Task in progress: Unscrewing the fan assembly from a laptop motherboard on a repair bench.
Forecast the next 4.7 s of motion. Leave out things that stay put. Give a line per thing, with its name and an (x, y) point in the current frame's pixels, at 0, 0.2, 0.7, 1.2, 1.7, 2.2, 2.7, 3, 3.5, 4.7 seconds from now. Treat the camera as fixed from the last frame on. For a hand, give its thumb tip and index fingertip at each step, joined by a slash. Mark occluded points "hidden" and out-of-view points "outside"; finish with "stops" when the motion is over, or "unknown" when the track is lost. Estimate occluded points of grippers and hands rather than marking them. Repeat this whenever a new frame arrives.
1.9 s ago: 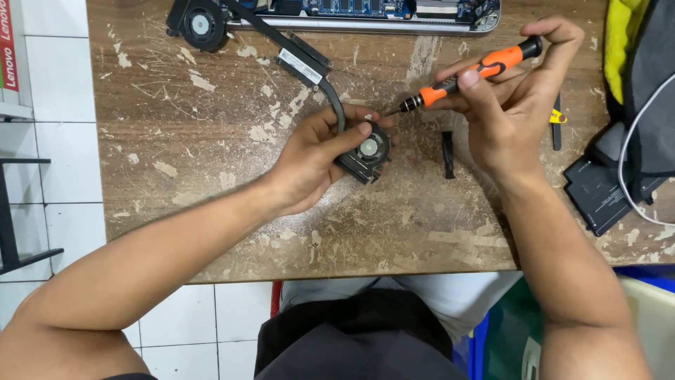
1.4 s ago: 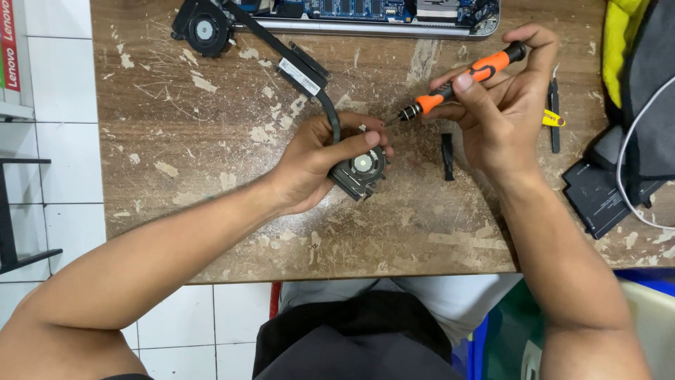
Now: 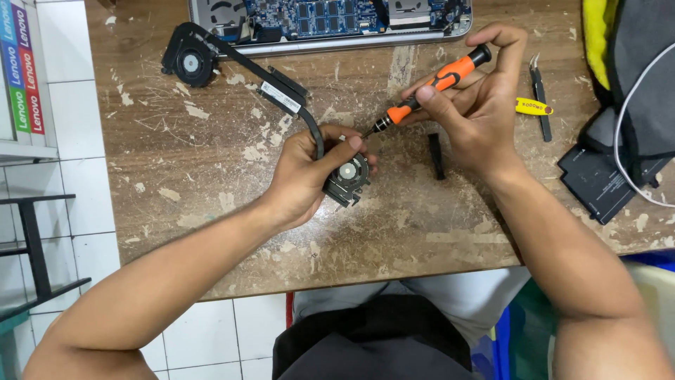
orange and black screwdriver: (430, 90) (435, 87) (436, 86) (435, 92) (437, 94) (432, 94) (427, 93) (424, 92) (443, 78) (436, 112)
black dual-fan heatsink assembly: (282, 95) (283, 95) (283, 95) (284, 96) (284, 96) (286, 98) (291, 97) (291, 96) (288, 93) (256, 96)
left hand: (357, 144)/(362, 139) (359, 144)/(364, 146) (362, 147)/(364, 149) (366, 150)/(366, 147) (365, 151)/(365, 148) (367, 152)/(365, 152) (368, 156)/(368, 154) (368, 155)/(367, 153) (368, 151)/(367, 144) (358, 160)/(337, 119)
right hand: (422, 88)/(468, 52) (427, 87)/(474, 50) (428, 83)/(474, 47) (419, 97)/(474, 53) (421, 98)/(476, 54) (415, 101)/(470, 53) (400, 121)/(463, 35) (399, 120)/(462, 32) (414, 101)/(500, 19) (410, 131)/(491, 72)

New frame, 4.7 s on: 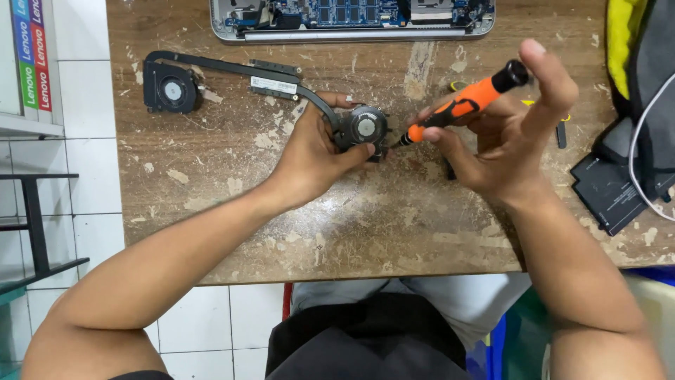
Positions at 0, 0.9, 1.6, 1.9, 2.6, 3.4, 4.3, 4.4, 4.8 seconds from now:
orange and black screwdriver: (459, 108) (424, 122) (408, 137) (406, 134) (401, 133) (408, 123) (394, 143) stops
right hand: (428, 126)/(522, 69) (403, 141)/(457, 110) (383, 158)/(419, 124) (391, 154)/(418, 121) (398, 148)/(410, 113) (399, 142)/(432, 94) (391, 156)/(405, 135) (389, 157)/(407, 138) (387, 156)/(404, 132)

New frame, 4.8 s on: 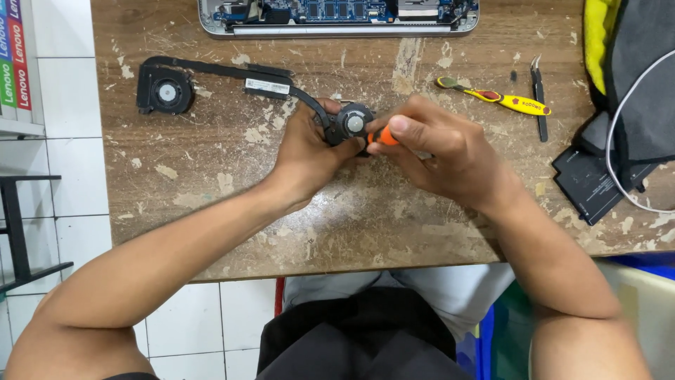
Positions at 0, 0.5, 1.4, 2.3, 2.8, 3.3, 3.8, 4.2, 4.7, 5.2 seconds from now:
orange and black screwdriver: (385, 135) (385, 142) (373, 146) (465, 92) (443, 104) (441, 104) (440, 104) (439, 104) (424, 109) (422, 113)
black dual-fan heatsink assembly: (268, 82) (265, 82) (264, 81) (263, 82) (260, 82) (261, 83) (263, 84) (261, 86) (258, 90) (253, 91)
left hand: (365, 142)/(342, 112) (361, 145)/(339, 111) (364, 143)/(341, 110) (364, 145)/(366, 111) (354, 146)/(364, 105) (355, 129)/(366, 106) (357, 129)/(364, 116) (351, 118)/(350, 130) (353, 125)/(353, 135) (358, 132)/(353, 141)
right hand: (376, 149)/(393, 122) (375, 150)/(385, 137) (385, 143)/(373, 151) (433, 109)/(525, 70) (418, 120)/(494, 87) (417, 121)/(497, 83) (417, 123)/(496, 81) (414, 120)/(493, 82) (398, 118)/(472, 92) (394, 127)/(465, 105)

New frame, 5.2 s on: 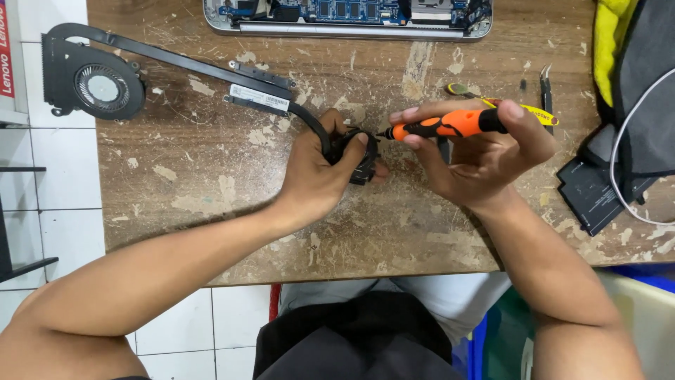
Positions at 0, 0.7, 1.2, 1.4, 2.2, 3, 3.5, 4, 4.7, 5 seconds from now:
orange and black screwdriver: (443, 126) (427, 131) (416, 143) (415, 147) (423, 143) (426, 149) (440, 149) (444, 139) (468, 133) (452, 133)
black dual-fan heatsink assembly: (259, 92) (258, 90) (256, 92) (258, 92) (260, 92) (280, 87) (284, 89) (299, 91) stops
left hand: (367, 138)/(362, 147) (364, 133)/(356, 147) (365, 137)/(361, 151) (364, 135)/(352, 155) (361, 138)/(347, 156) (394, 144)/(387, 159) (380, 143)/(381, 127) (373, 149)/(382, 144) (376, 154)/(376, 149) (372, 154)/(376, 146)
right hand: (409, 137)/(495, 123) (402, 137)/(480, 137) (398, 144)/(456, 145) (379, 149)/(457, 156) (388, 154)/(472, 145) (394, 152)/(436, 149) (411, 156)/(471, 145) (415, 148)/(465, 132) (422, 140)/(522, 136) (413, 145)/(499, 137)

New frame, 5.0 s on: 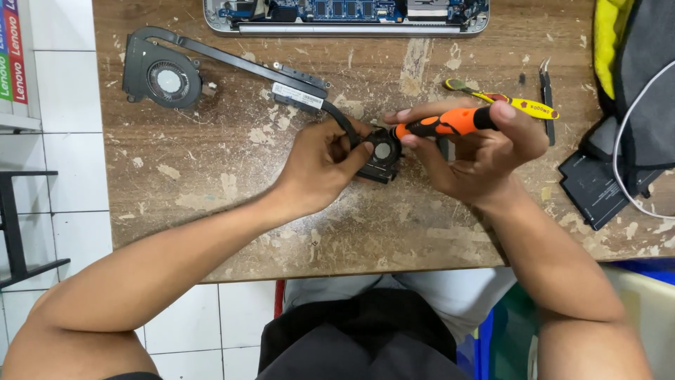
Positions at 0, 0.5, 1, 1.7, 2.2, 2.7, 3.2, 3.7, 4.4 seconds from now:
orange and black screwdriver: (443, 123) (428, 120) (418, 123) (405, 132) (393, 134) (400, 128) (428, 117) (442, 59) (430, 66)
left hand: (370, 149)/(374, 142) (372, 148)/(373, 140) (371, 148)/(373, 145) (371, 146)/(373, 145) (373, 146)/(377, 141) (380, 148)/(380, 146) (378, 145)/(380, 137) (373, 145)/(374, 137) (356, 131)/(365, 122)
right hand: (407, 137)/(486, 125) (397, 132)/(470, 114) (399, 134)/(455, 124) (404, 143)/(435, 137) (383, 145)/(409, 137) (378, 143)/(412, 115) (390, 127)/(473, 109) (419, 69)/(489, 34) (409, 72)/(461, 56)

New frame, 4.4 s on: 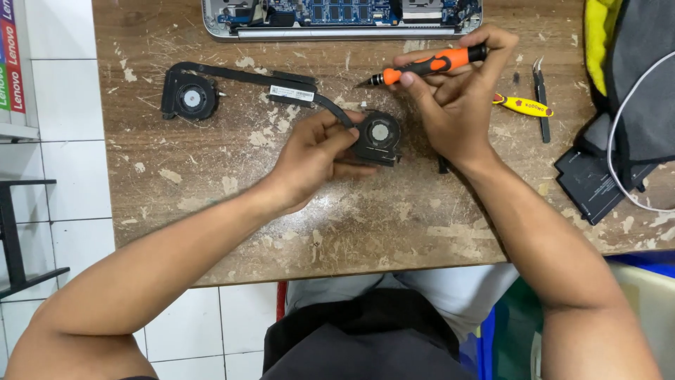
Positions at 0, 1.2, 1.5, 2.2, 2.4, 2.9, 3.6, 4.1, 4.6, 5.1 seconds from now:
orange and black screwdriver: (427, 66) (455, 82) (452, 85) (445, 88) (443, 88) (445, 89) (443, 91) stops
left hand: (356, 132)/(364, 123) (362, 140)/(373, 133) (367, 141)/(373, 134) (369, 141)/(369, 134) (368, 140)/(367, 133) (368, 141)/(368, 135) (368, 142)/(371, 132) (367, 141)/(370, 133) (367, 140)/(367, 138) (367, 140)/(365, 138)
right hand: (406, 73)/(457, 57) (434, 86)/(502, 45) (432, 88)/(495, 48) (422, 93)/(484, 56) (421, 94)/(479, 55) (424, 94)/(483, 57) (419, 97)/(480, 60) (415, 102)/(479, 64) (412, 96)/(472, 62) (413, 94)/(467, 75)

